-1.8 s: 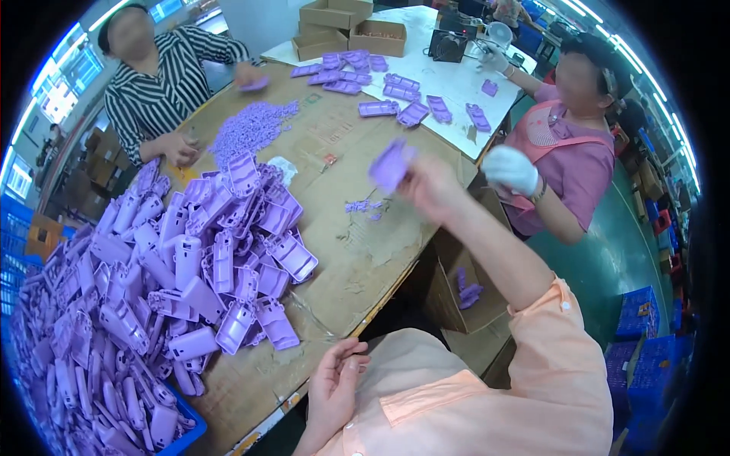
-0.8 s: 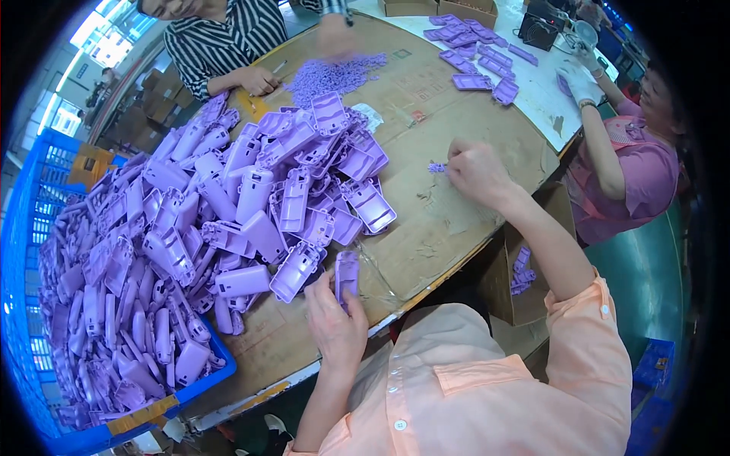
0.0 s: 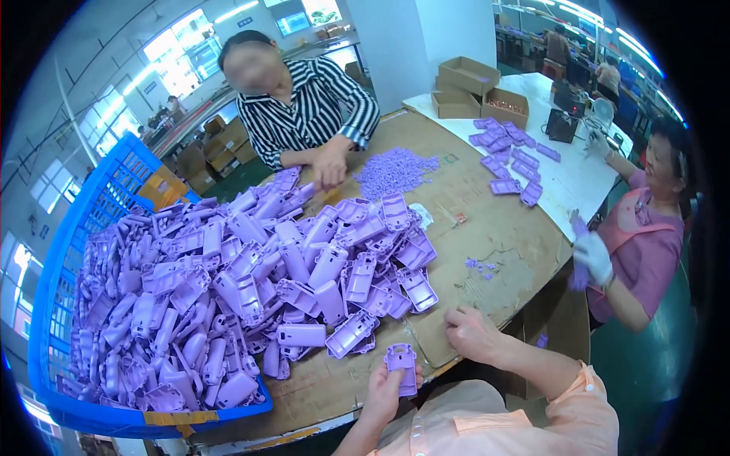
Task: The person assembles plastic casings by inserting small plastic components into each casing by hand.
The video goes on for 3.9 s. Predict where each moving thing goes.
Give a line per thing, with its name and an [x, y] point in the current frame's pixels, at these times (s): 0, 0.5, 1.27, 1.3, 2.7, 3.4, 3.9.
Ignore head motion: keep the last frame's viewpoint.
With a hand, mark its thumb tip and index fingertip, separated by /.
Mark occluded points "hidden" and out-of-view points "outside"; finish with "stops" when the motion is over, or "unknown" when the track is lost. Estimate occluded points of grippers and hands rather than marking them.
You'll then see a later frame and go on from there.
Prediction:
purple plastic casing: [400, 368] [405, 369] [404, 367] [405, 366] [430, 386] stops
left hand: [402, 368]/[408, 358] [407, 368]/[414, 360] [415, 359]/[416, 356] [416, 359]/[419, 355] [411, 373]/[437, 364] [422, 378]/[433, 365] [424, 378]/[432, 364]
right hand: [454, 338]/[459, 338] [460, 327]/[462, 325] [429, 372]/[433, 372] [430, 370]/[434, 370] [446, 382]/[448, 377] [448, 395]/[450, 391] [430, 384]/[427, 388]

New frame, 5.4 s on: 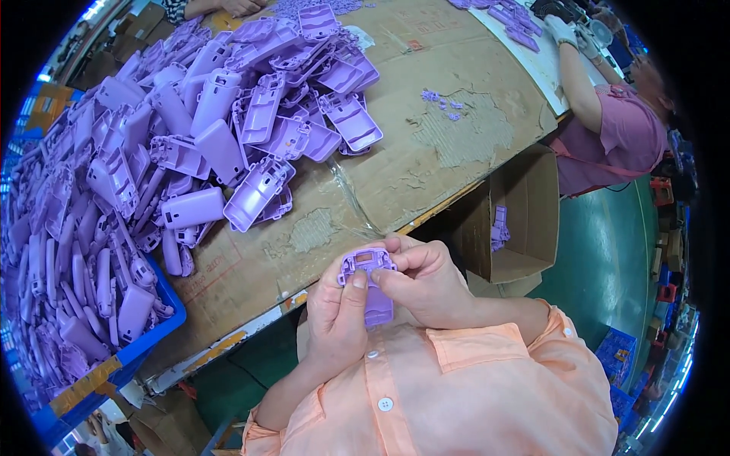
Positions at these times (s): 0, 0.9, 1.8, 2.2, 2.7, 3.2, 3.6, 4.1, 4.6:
purple plastic casing: [259, 193] [266, 184] [284, 240] [326, 259] [335, 256] [330, 267] [350, 263] [351, 270] [377, 272]
left hand: [362, 273]/[377, 249] [277, 209]/[251, 175] [287, 222]/[271, 211] [317, 230]/[324, 240] [355, 245]/[344, 230] [355, 256]/[343, 239] [371, 250]/[367, 235] [372, 262]/[368, 237] [351, 257]/[384, 234]
right hand: [376, 278]/[371, 281] [485, 76]/[486, 82] [456, 118]/[452, 118] [404, 184]/[410, 188] [375, 249]/[381, 259] [380, 272]/[377, 263] [395, 266]/[406, 265] [398, 271]/[431, 274] [392, 260]/[399, 258]

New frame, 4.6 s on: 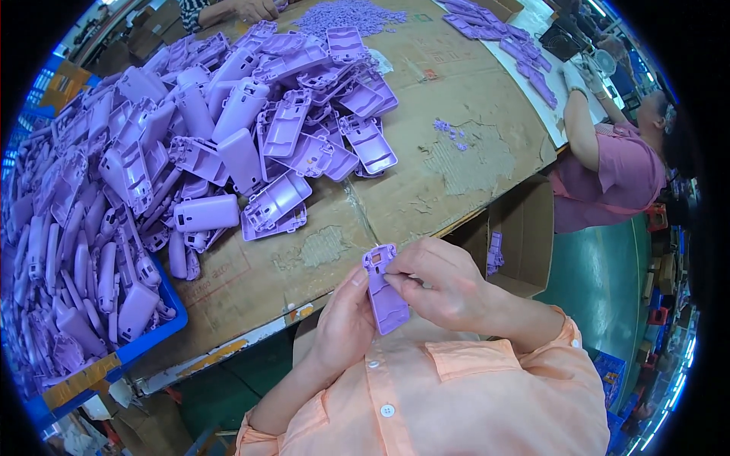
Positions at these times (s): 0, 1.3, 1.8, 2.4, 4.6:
purple plastic casing: [386, 288] [377, 293] [383, 297] [366, 292] hidden
left hand: [361, 273]/[392, 253] [369, 281]/[383, 253] [382, 285]/[395, 257] [362, 284]/[375, 260] [353, 260]/[358, 251]
right hand: [399, 278]/[407, 277] [410, 288]/[414, 292] [389, 288]/[387, 292] [366, 277]/[359, 283] [378, 164]/[394, 174]

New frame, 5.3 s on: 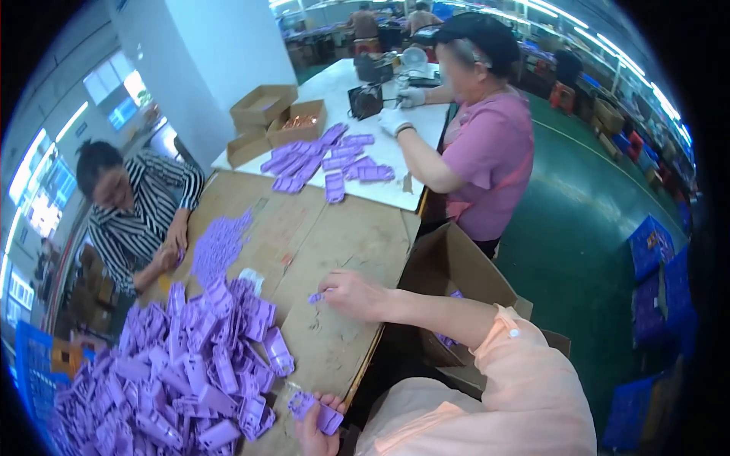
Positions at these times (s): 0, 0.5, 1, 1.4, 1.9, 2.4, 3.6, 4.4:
purple plastic casing: [316, 413] [314, 410] [311, 410] [312, 410] [312, 409] [319, 408] [323, 394] [325, 394]
left hand: [315, 405]/[318, 396] [313, 402]/[313, 396] [309, 404]/[307, 400] [310, 405]/[310, 401] [310, 405]/[310, 401] [314, 400]/[319, 396] [335, 369]/[338, 367] [339, 376]/[340, 370]
right hand: [331, 306]/[332, 306] [330, 298]/[333, 296] [325, 311]/[329, 311] [322, 349]/[324, 346] [323, 356]/[325, 355] [331, 352]/[332, 350] [337, 352]/[338, 346] [340, 387]/[340, 383]

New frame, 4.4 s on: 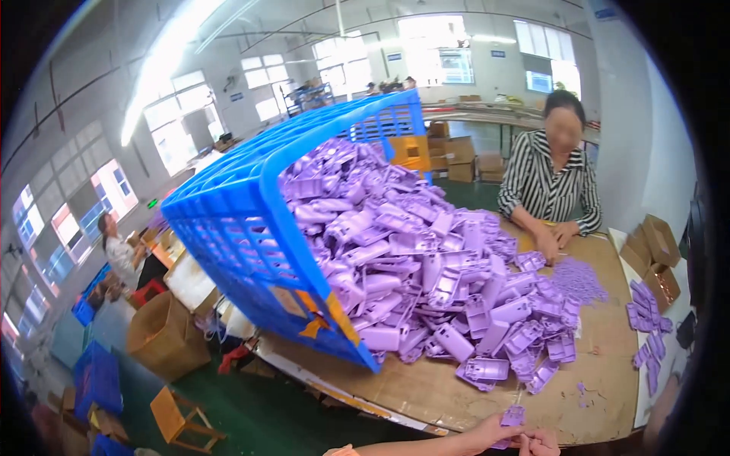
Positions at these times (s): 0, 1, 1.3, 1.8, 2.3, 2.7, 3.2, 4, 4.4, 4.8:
purple plastic casing: [510, 424] [502, 444] [501, 451] [496, 451] [499, 451] [497, 451] [495, 452] [497, 450] [498, 451] [582, 413]
left hand: [519, 429]/[519, 427] [501, 421]/[515, 436] [505, 427]/[512, 445] [505, 437]/[512, 446] [504, 439]/[517, 435] [504, 439]/[515, 440] [502, 441]/[512, 442] [504, 443]/[515, 442] [508, 443]/[515, 437] [504, 381]/[516, 369]
right hand: [527, 434]/[530, 433] [512, 451]/[521, 455] [510, 453]/outside outside [508, 450]/[507, 454] [503, 448]/[497, 450] [500, 448]/[494, 451] [519, 444]/outside [507, 446]/outside [597, 408]/[591, 413]

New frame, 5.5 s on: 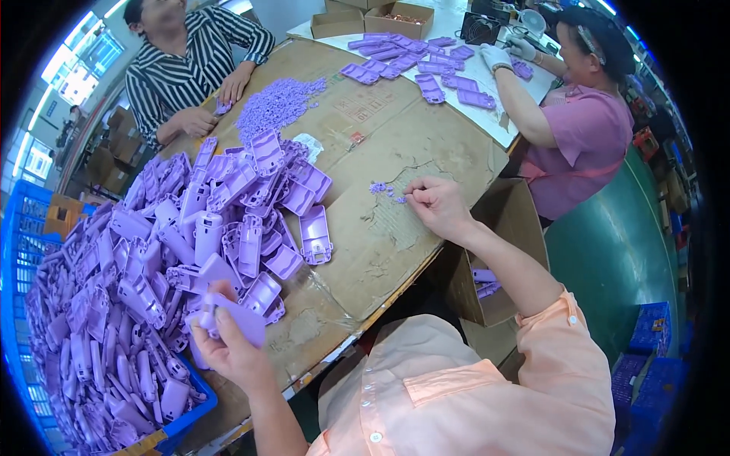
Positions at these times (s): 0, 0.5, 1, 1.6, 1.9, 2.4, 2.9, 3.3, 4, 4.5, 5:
purple plastic casing: [232, 320] [322, 322] [322, 327] [334, 340] [336, 342] [341, 341] [334, 344] [337, 344] [343, 342] [354, 353] [355, 354]
left hand: [220, 310]/[215, 294] [337, 329]/[321, 316] [342, 329]/[325, 318] [331, 323]/[337, 320] [328, 326]/[339, 318] [320, 330]/[341, 317] [337, 332]/[332, 319] [348, 332]/[337, 322] [318, 326]/[335, 315] [326, 336]/[350, 312] [331, 342]/[356, 317]
right hand: [413, 198]/[417, 203] [389, 198]/[392, 198] [386, 244]/[386, 243] [361, 290]/[370, 294] [356, 308]/[361, 314] [360, 328]/[360, 329] [369, 340]/[367, 333] [372, 339]/[371, 334] [370, 342]/[371, 337] [381, 345]/[381, 342] [373, 345]/[374, 340]

